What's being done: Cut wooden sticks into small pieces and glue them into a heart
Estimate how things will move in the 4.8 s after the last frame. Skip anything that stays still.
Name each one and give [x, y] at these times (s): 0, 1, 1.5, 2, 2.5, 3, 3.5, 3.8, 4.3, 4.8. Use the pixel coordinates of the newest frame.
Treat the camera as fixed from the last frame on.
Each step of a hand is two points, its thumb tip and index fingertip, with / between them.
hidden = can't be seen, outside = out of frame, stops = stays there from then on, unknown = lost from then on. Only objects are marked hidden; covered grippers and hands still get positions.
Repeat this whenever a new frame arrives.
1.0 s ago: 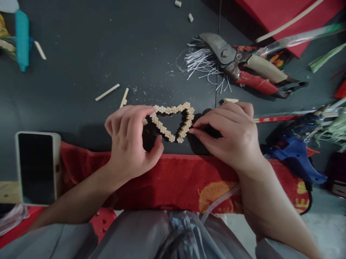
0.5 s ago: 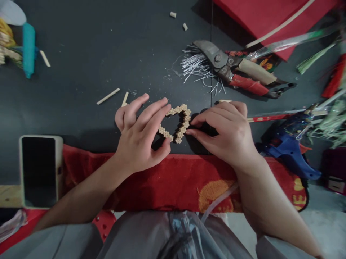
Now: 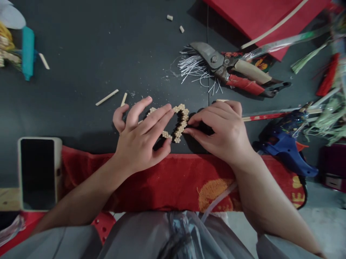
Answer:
left hand: [165, 139]/[179, 111] [165, 137]/[176, 113] [143, 134]/[156, 139] [142, 141]/[157, 149] stops
right hand: [183, 126]/[190, 126] [185, 125]/[190, 123] [189, 124]/[194, 126] [192, 120]/[196, 124] [197, 116]/[199, 121] [196, 117]/[198, 121] stops

